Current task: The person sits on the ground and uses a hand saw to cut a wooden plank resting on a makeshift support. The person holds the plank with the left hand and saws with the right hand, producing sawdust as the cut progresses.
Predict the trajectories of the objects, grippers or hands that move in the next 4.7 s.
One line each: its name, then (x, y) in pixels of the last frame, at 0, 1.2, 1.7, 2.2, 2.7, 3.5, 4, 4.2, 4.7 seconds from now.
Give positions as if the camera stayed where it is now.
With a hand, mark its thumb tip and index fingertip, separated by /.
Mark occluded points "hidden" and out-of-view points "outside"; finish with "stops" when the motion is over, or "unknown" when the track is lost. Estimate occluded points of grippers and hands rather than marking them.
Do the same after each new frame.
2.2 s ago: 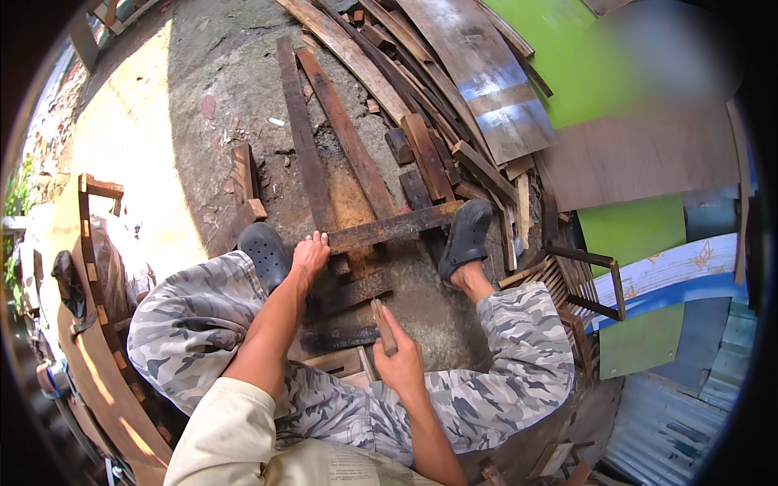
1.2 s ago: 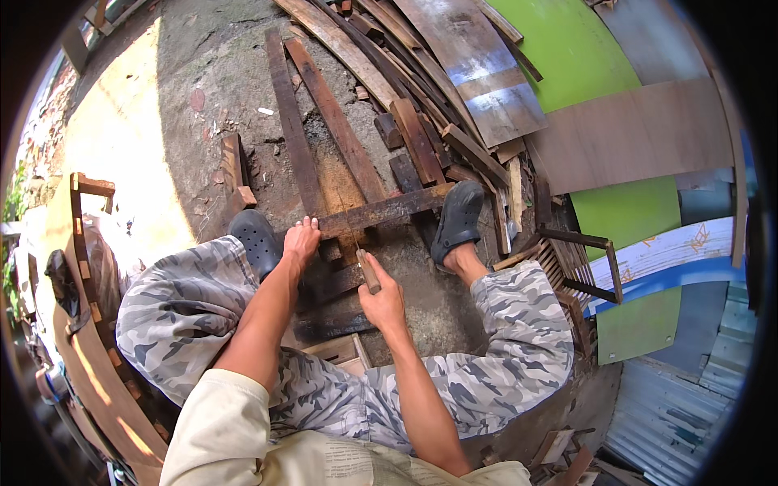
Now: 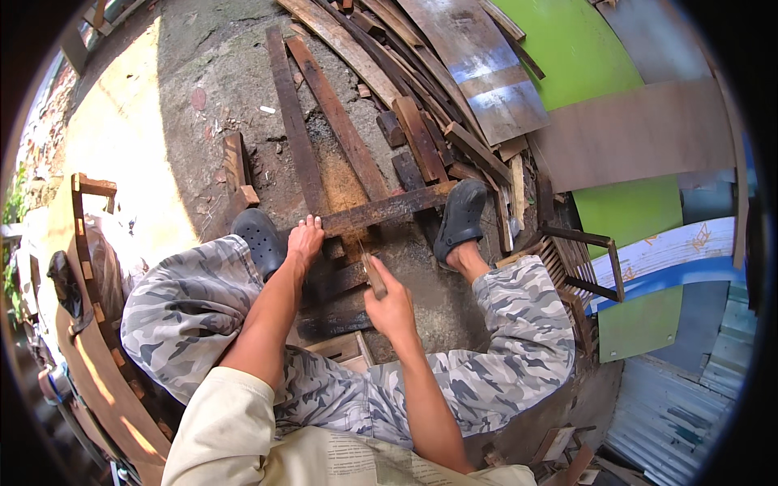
hand saw with wooden handle: (367, 261) (389, 299) (379, 290) (369, 259) (362, 255) (369, 258) (362, 253) (385, 306) (378, 291)
right hand: (374, 299)/(377, 265) (392, 332)/(398, 293) (380, 317)/(384, 280) (371, 293)/(377, 259) (367, 294)/(373, 261) (375, 296)/(379, 263) (366, 293)/(372, 260) (385, 330)/(391, 292) (382, 321)/(386, 283)

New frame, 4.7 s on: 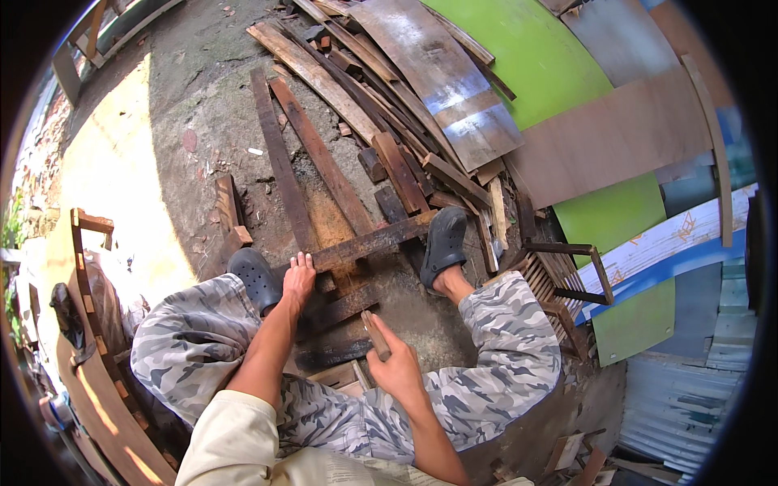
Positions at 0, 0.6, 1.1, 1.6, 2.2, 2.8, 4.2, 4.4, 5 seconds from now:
hand saw with wooden handle: (367, 318) (350, 285) (354, 310) (369, 335) (374, 323) (351, 291) (363, 314) (375, 327) (372, 321)
left hand: (306, 269)/(306, 252) (307, 268)/(305, 252) (305, 269)/(303, 252) (304, 269)/(303, 252) (306, 270)/(305, 253) (305, 268)/(304, 251) (310, 288)/(305, 254) (299, 278)/(301, 252) (308, 274)/(307, 263)
right hand: (372, 345)/(374, 310) (355, 318)/(361, 288) (361, 335)/(364, 303) (370, 353)/(373, 319) (380, 356)/(381, 320) (358, 326)/(362, 295) (368, 345)/(373, 315) (375, 355)/(380, 325) (379, 354)/(384, 322)

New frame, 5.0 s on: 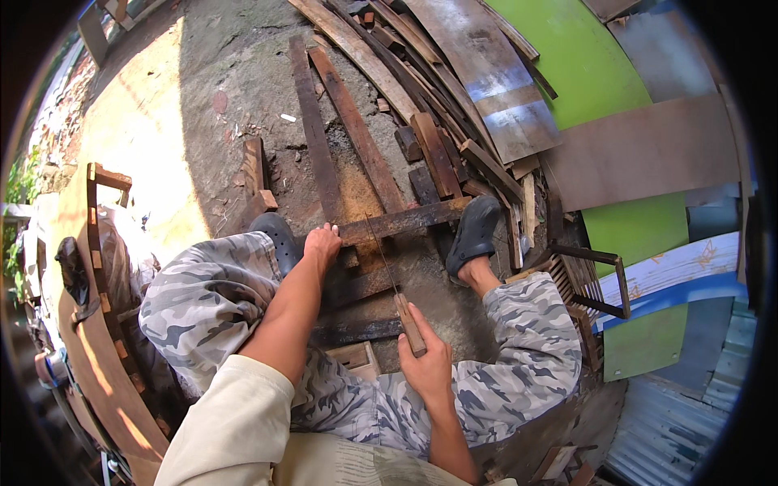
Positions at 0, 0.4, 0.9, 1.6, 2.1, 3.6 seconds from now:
hand saw with wooden handle: (401, 301) (392, 297) (381, 269) (397, 314) (401, 298) (398, 298)
right hand: (404, 337)/(413, 303) (394, 328)/(402, 296) (384, 305)/(390, 272) (396, 334)/(401, 298) (402, 327)/(408, 292) (401, 333)/(407, 301)

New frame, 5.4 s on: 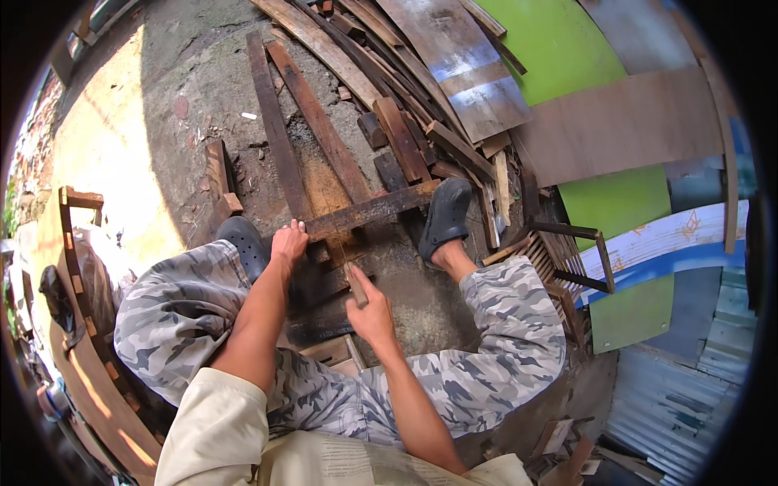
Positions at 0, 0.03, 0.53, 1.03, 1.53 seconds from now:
hand saw with wooden handle: (349, 270) (354, 286) (375, 299) (370, 285) (351, 266)
right hand: (356, 312)/(359, 278) (360, 322)/(362, 288) (383, 333)/(385, 300) (379, 322)/(380, 286) (357, 299)/(362, 268)

